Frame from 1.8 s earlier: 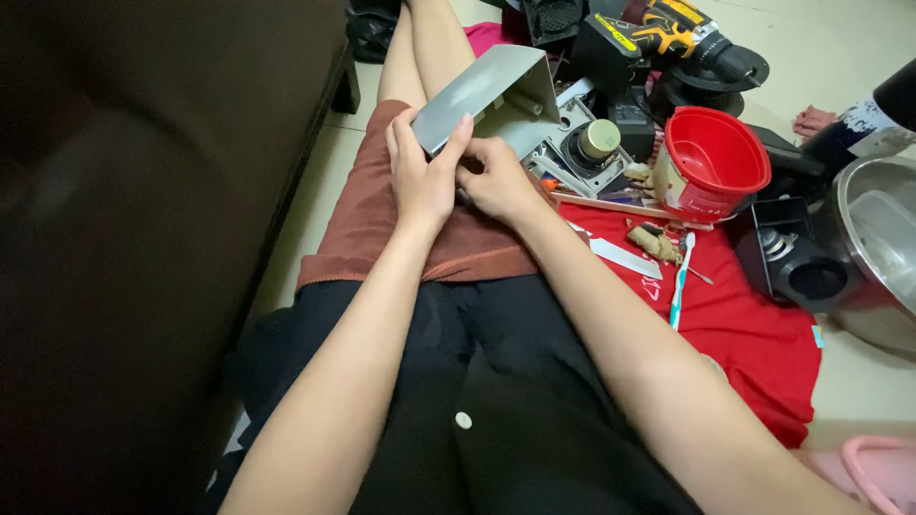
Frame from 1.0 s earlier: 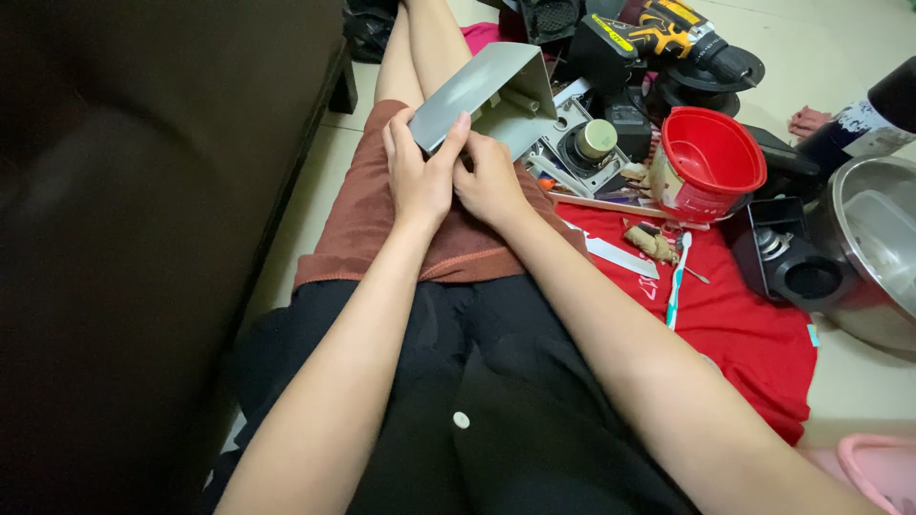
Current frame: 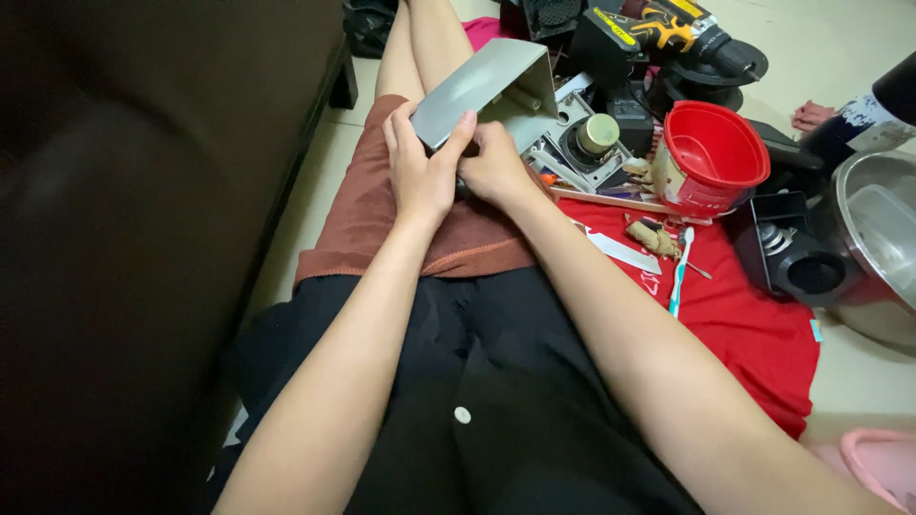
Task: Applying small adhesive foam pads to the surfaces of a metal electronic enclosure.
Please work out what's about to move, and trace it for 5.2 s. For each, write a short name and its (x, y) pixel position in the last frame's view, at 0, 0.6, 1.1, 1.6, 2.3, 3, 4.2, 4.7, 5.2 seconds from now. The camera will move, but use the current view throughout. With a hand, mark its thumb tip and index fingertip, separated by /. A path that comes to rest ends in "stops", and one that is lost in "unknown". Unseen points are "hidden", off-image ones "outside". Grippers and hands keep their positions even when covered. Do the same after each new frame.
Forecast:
right hand: (456, 157)/(454, 157) (451, 134)/(453, 136) (460, 148)/(457, 157) (466, 136)/(461, 147) (461, 140)/(457, 148) (456, 153)/(456, 157) stops

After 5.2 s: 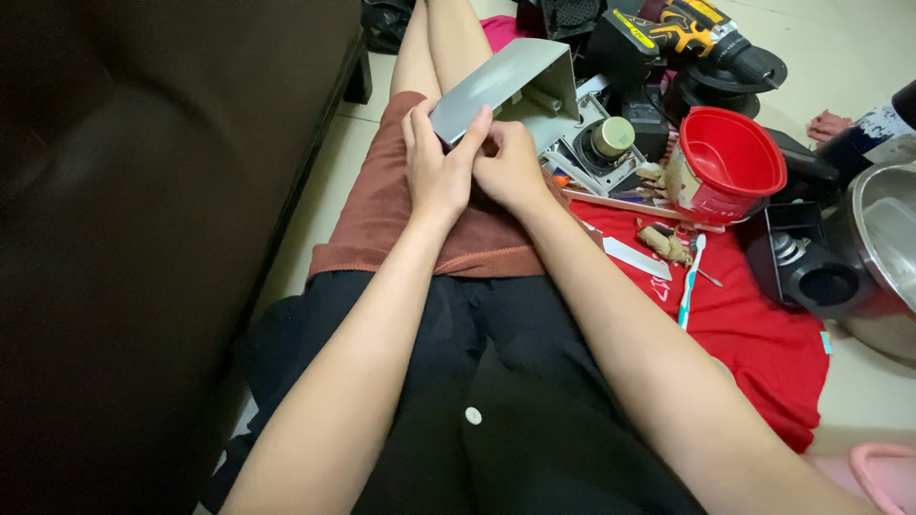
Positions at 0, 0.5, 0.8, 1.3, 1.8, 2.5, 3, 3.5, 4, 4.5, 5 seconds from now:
grey box-shaped enclosure: (510, 103) (511, 105) (511, 104) (509, 106) (508, 105) (508, 105) (509, 104) (509, 105) (510, 107) (464, 113) (466, 114)
left hand: (493, 109)/(439, 103) (494, 110)/(441, 102) (494, 111)/(440, 103) (494, 112)/(440, 104) (493, 111)/(440, 103) (493, 110)/(439, 103) (495, 112)/(441, 104) (494, 112)/(440, 104) (499, 117)/(435, 104) (465, 105)/(378, 87) (470, 114)/(380, 94)
right hand: (477, 150)/(474, 156) (476, 151)/(474, 159) (478, 149)/(476, 158) (477, 149)/(474, 158) (473, 151)/(470, 160) (477, 152)/(471, 160) (478, 149)/(473, 159) (477, 151)/(471, 158) (478, 149)/(473, 157) (467, 156)/(466, 151) (456, 165)/(459, 156)

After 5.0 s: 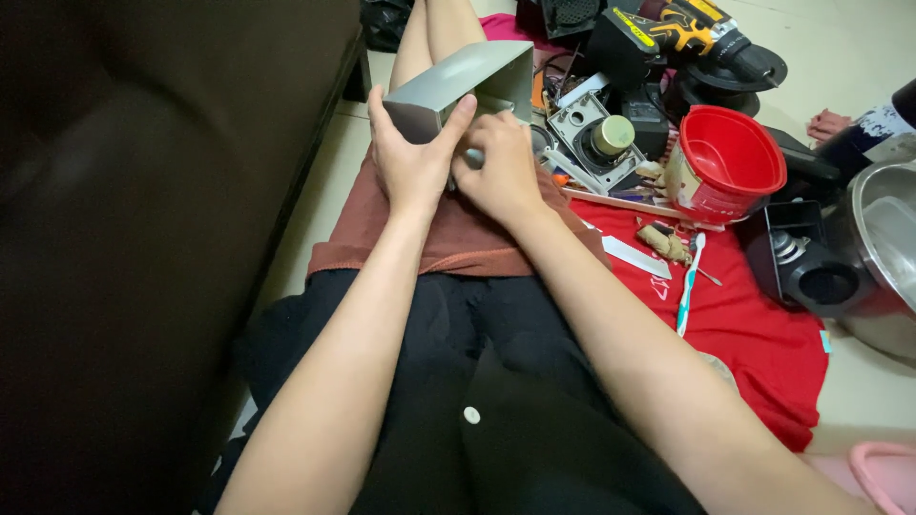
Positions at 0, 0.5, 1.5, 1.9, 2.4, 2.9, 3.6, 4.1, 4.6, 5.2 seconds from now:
right hand: (457, 160)/(460, 152) (475, 148)/(472, 145) (489, 141)/(490, 140) (465, 153)/(467, 154) (466, 156)/(466, 156) (479, 141)/(474, 138) (457, 159)/(462, 155) (460, 158)/(458, 151) (453, 164)/(453, 158) (469, 152)/(465, 150)

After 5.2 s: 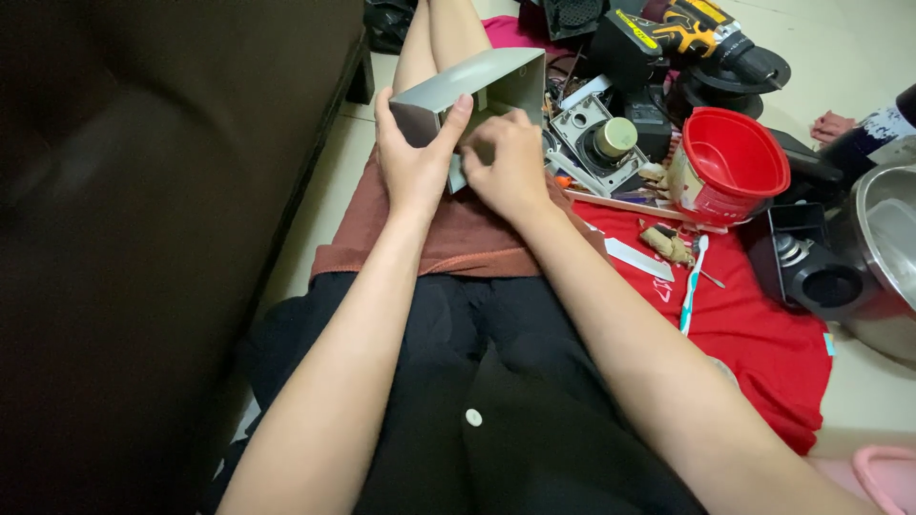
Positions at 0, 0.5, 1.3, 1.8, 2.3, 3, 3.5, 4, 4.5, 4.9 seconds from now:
grey box-shaped enclosure: (472, 114) (474, 114) (474, 116) (482, 134) stops
left hand: (466, 107)/(391, 89) (467, 106)/(392, 88) (467, 107)/(400, 84) (461, 118)/(420, 90) (451, 110)/(418, 92) (447, 105)/(416, 92) stops
right hand: (472, 154)/(468, 151) (472, 158)/(470, 157) (487, 146)/(492, 150) (490, 150)/(501, 141) (480, 160)/(488, 161) (480, 177)/(482, 178) (492, 186)/(490, 184) (446, 211)/(449, 183) (456, 158)/(465, 149) (492, 167)/(477, 141)

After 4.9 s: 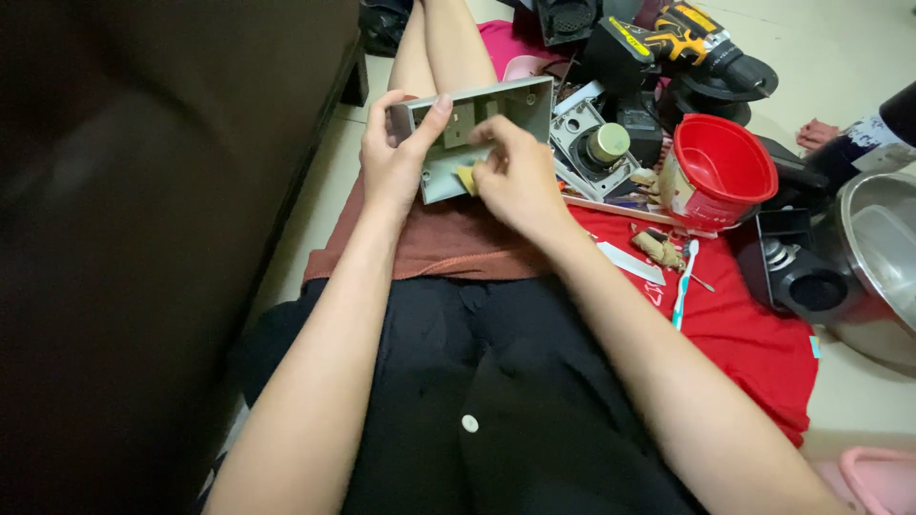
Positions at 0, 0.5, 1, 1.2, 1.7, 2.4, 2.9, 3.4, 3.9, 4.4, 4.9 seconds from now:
small yellow-backed black pad: (468, 179) (487, 181) (489, 210) (487, 201) (485, 219) (480, 215) (491, 184) (505, 163) (495, 175) (508, 167) (508, 171)
right hand: (489, 170)/(474, 145) (506, 181)/(497, 163) (501, 211)/(481, 198) (502, 208)/(486, 195) (491, 212)/(481, 195) (489, 217)/(469, 196) (495, 213)/(489, 176) (497, 175)/(502, 165) (484, 196)/(497, 182) (504, 184)/(509, 180) (502, 183)/(505, 180)

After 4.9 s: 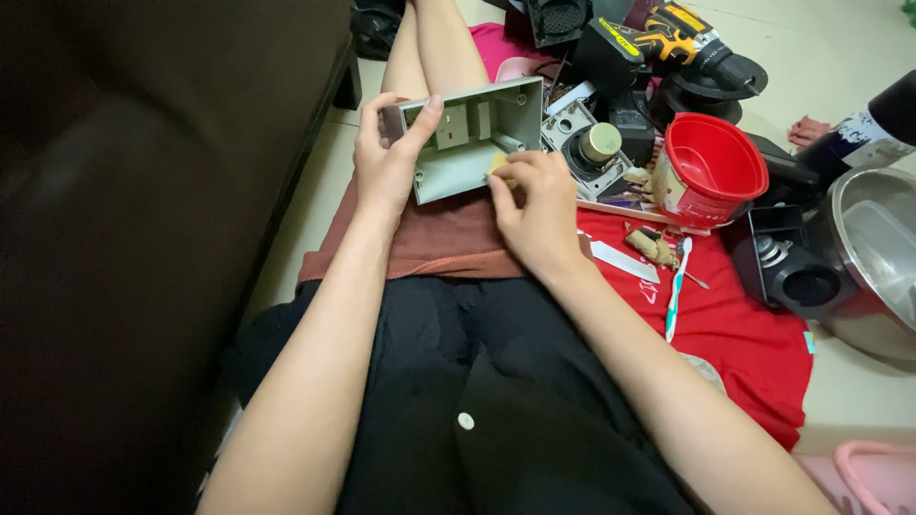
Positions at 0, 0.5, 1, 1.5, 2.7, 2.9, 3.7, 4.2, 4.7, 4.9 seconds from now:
small yellow-backed black pad: (501, 169) (474, 179) (466, 184) (465, 186) (479, 184) (463, 194) (490, 183) (491, 183) (485, 186) (492, 183)
right hand: (495, 181)/(498, 178) (469, 191)/(477, 196) (459, 201)/(475, 205) (467, 215)/(474, 208) (472, 202)/(476, 167) (459, 213)/(458, 179) (482, 196)/(486, 172) (482, 197)/(486, 173) (474, 202)/(481, 176) (483, 196)/(489, 174)

